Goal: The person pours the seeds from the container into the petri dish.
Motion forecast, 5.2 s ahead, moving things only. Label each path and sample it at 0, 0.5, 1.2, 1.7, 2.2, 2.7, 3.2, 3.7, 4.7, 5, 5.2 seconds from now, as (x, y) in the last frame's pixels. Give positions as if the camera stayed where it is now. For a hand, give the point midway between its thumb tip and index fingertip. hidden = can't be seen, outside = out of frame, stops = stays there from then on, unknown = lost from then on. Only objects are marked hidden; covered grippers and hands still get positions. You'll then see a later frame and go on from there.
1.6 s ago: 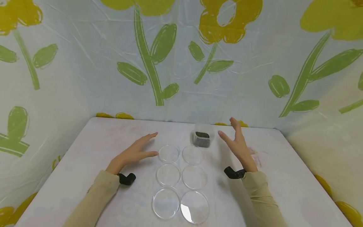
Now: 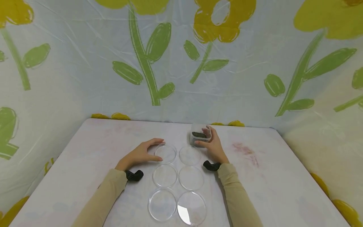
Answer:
clear plastic seed container: (200, 136) (202, 135) (198, 127) (191, 126) (180, 132) (178, 134) (177, 135) stops
right hand: (207, 133) (209, 132) (205, 127) (198, 125) (186, 132) (185, 134) (183, 135) stops

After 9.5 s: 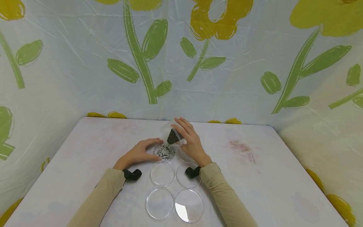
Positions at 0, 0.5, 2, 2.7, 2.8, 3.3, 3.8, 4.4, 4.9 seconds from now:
clear plastic seed container: (174, 133) (175, 133) (196, 128) (199, 131) stops
right hand: (183, 131) (183, 131) (204, 127) (207, 129) (208, 131) (215, 139) (205, 151) (197, 152) (195, 151)

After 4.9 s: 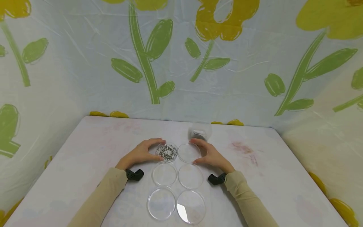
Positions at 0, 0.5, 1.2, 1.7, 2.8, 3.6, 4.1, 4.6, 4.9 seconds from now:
clear petri dish lid: (189, 153) (190, 153) (189, 151) (191, 150) (176, 144) (166, 146) (164, 149) stops
right hand: (198, 151) (198, 151) (197, 148) (199, 148) (186, 143) (171, 144) (167, 148) (166, 151) (164, 152)

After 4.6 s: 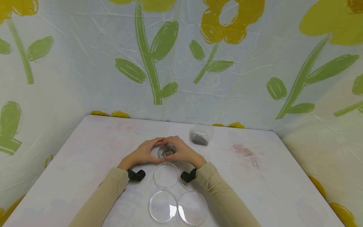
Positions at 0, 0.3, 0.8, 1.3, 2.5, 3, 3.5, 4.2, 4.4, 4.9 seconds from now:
left hand: (171, 149) (171, 149) (171, 150) (171, 150) (164, 153) (159, 169) (167, 174) stops
right hand: (168, 152) (167, 153) (168, 155) (169, 156) (187, 137) (211, 124) (214, 133) (213, 131) stops

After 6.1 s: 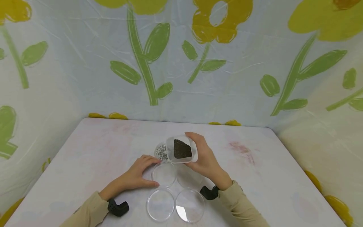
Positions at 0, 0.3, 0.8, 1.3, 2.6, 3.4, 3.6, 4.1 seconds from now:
clear plastic seed container: (181, 149) (180, 152) (178, 155) stops
right hand: (191, 147) (189, 151) (188, 154) stops

